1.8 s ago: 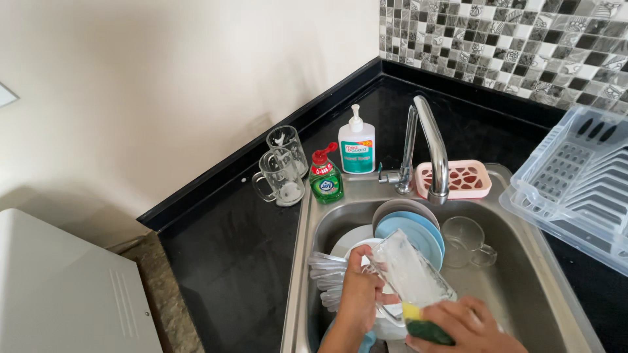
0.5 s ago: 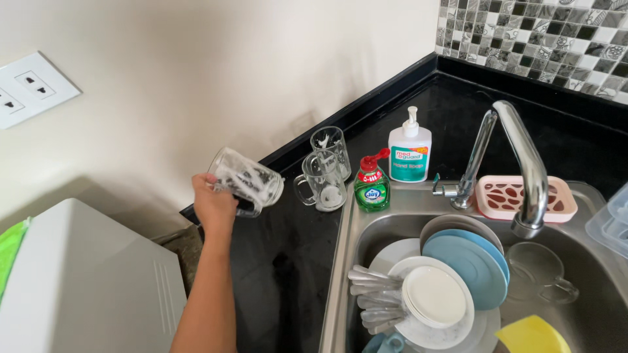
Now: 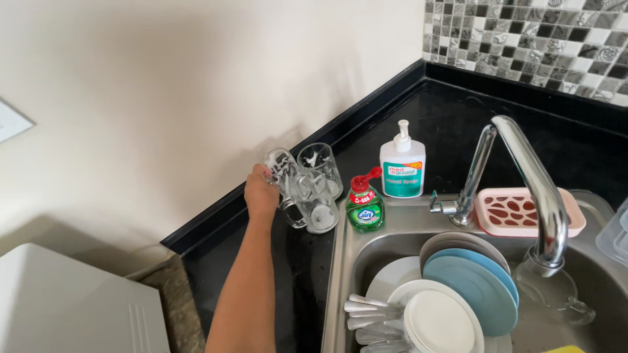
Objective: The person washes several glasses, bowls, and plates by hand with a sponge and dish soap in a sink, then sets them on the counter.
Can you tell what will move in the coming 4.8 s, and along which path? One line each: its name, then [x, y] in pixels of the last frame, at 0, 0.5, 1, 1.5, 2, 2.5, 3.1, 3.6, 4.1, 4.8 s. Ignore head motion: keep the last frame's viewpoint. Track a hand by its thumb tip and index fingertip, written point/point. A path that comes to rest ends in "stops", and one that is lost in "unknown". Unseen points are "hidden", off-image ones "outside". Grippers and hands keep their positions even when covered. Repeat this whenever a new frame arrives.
yellow and green sponge: hidden outside outside outside outside [443, 312] outside outside outside outside
clear glass mug: [285, 175] [295, 168] [293, 178] stops
clear glass mug: [548, 291] [548, 291] [548, 291] [543, 296] [543, 312] outside outside outside outside outside
left hand: [267, 185]/[268, 177] [277, 170]/[271, 151] outside/[589, 316] outside/[576, 285] outside/[553, 338] outside outside outside outside/[477, 347] [510, 349]/[499, 338]

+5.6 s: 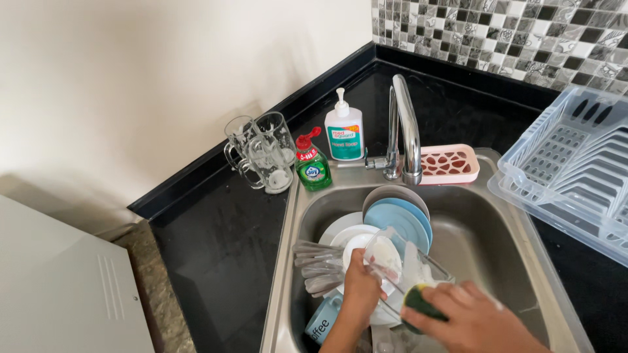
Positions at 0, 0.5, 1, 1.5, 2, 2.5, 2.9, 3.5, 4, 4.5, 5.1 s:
yellow and green sponge: [422, 305] [420, 321] [425, 280] [450, 326] [411, 325] [436, 291] [455, 266] [430, 244] [410, 284] [413, 233] [434, 252]
clear glass mug: [408, 270] [401, 278] [413, 320] [406, 328] [391, 324] [417, 303] [414, 304] [427, 286] [409, 257] [426, 278] [394, 257]
left hand: [373, 282]/[377, 261] [368, 283]/[373, 253] [401, 283]/[417, 253] [390, 283]/[406, 244] [399, 281]/[424, 264] [427, 289]/[457, 245] [387, 268]/[403, 236] [395, 296]/[389, 259] [381, 281]/[365, 259] [391, 286]/[378, 266] [356, 256]/[354, 247]
right hand: [430, 347]/[403, 306] [422, 347]/[401, 327] [438, 301]/[418, 276] [459, 325]/[441, 314] outside/[429, 329] unknown

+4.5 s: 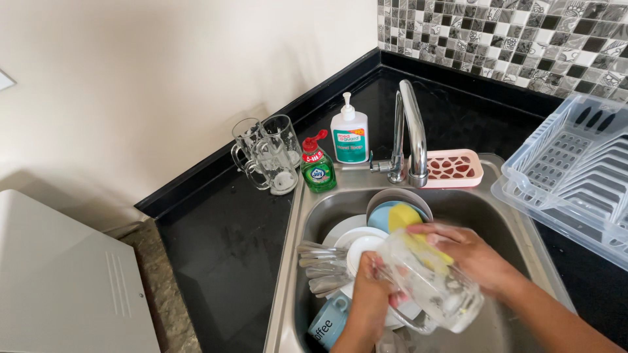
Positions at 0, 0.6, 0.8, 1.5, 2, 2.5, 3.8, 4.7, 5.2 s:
yellow and green sponge: [417, 235] [437, 254] [418, 281] [459, 282] [467, 290] [466, 294] [461, 293] [436, 306] [434, 329]
clear glass mug: [429, 279] [398, 258] [377, 254] [211, 192] [233, 176] [243, 168] stops
small white saucer: [368, 255] [368, 255] [368, 255] [368, 255] [368, 255] [368, 255] [380, 267] [411, 304] [417, 288]
left hand: [395, 288]/[382, 267] [360, 257]/[359, 248] [348, 259]/[345, 250] [200, 215]/[188, 200] [220, 196]/[219, 179] [231, 184]/[229, 165] [364, 255]/[362, 246] [390, 280]/[394, 274] [394, 271]/[392, 266]
right hand: [429, 243]/[412, 238] [442, 277]/[432, 273] [427, 317]/[404, 308] [476, 304]/[458, 283] [481, 312]/[467, 288] [474, 311]/[467, 275] [464, 301]/[448, 262] [461, 308]/[424, 307] [436, 297]/[421, 285]

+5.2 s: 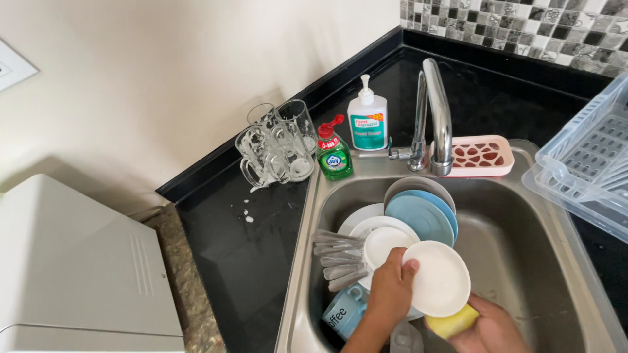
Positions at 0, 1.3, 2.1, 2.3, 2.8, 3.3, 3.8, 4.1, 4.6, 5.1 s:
yellow and green sponge: [452, 321] [471, 298] [484, 300] [443, 272] [379, 240] [433, 270] [467, 254] [461, 304] [440, 273] [464, 325]
small white saucer: [436, 278] [291, 197] stops
grey coffee cup: [406, 339] [406, 339] [437, 334] [443, 346] [454, 333] [430, 287] [448, 274] [437, 266] [435, 274] [444, 279]
left hand: [411, 260]/[409, 255] [302, 228]/[295, 224] [432, 336]/[424, 318] [435, 333]/[425, 320] [418, 316]/[422, 302] [427, 296]/[428, 267] [417, 291]/[423, 257] [426, 286]/[420, 254] [422, 304]/[428, 275] [415, 290]/[423, 256]
right hand: [455, 288]/[440, 275] [480, 289]/[467, 278] [478, 302]/[474, 260] [444, 284]/[437, 239] [391, 255]/[390, 241] [447, 296]/[427, 268] [471, 244]/[457, 232] [463, 275]/[435, 284] [471, 294]/[447, 282] [469, 286]/[436, 271]

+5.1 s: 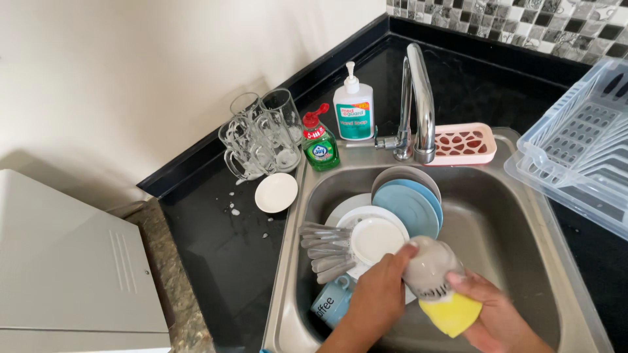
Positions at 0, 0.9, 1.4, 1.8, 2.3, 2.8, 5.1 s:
yellow and green sponge: [451, 312] [474, 320] [371, 234] [373, 267] [415, 245] [415, 276] hidden
grey coffee cup: [432, 268] [442, 343] [370, 284] [379, 252] [407, 263] [336, 230] [221, 191]
left hand: [404, 279]/[411, 245] [427, 340]/[414, 336] [357, 292]/[365, 288] [381, 280]/[379, 258] [406, 286]/[407, 281] [337, 263]/[344, 248] [218, 157]/[197, 150]
right hand: [456, 273]/[424, 260] [480, 324]/[449, 309] [392, 246]/[377, 235] [390, 286]/[361, 265] [416, 250]/[411, 226] [428, 253]/[393, 267] unknown

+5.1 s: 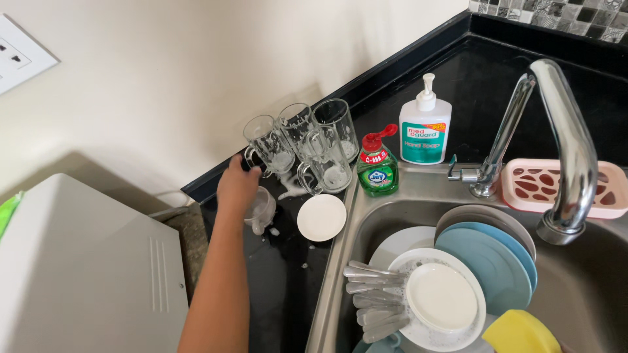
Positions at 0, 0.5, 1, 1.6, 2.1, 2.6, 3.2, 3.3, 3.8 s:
yellow and green sponge: hidden hidden [502, 340] [509, 350] outside outside [447, 286] [429, 284] [459, 314]
grey coffee cup: [260, 208] [274, 190] [286, 178] [294, 184] stops
left hand: [260, 171]/[240, 162] [284, 204]/[273, 201] [309, 191]/[302, 183] [299, 200]/[292, 188] outside/[389, 337] outside/[382, 322] outside/[388, 344] outside/[391, 343] outside/[438, 343]

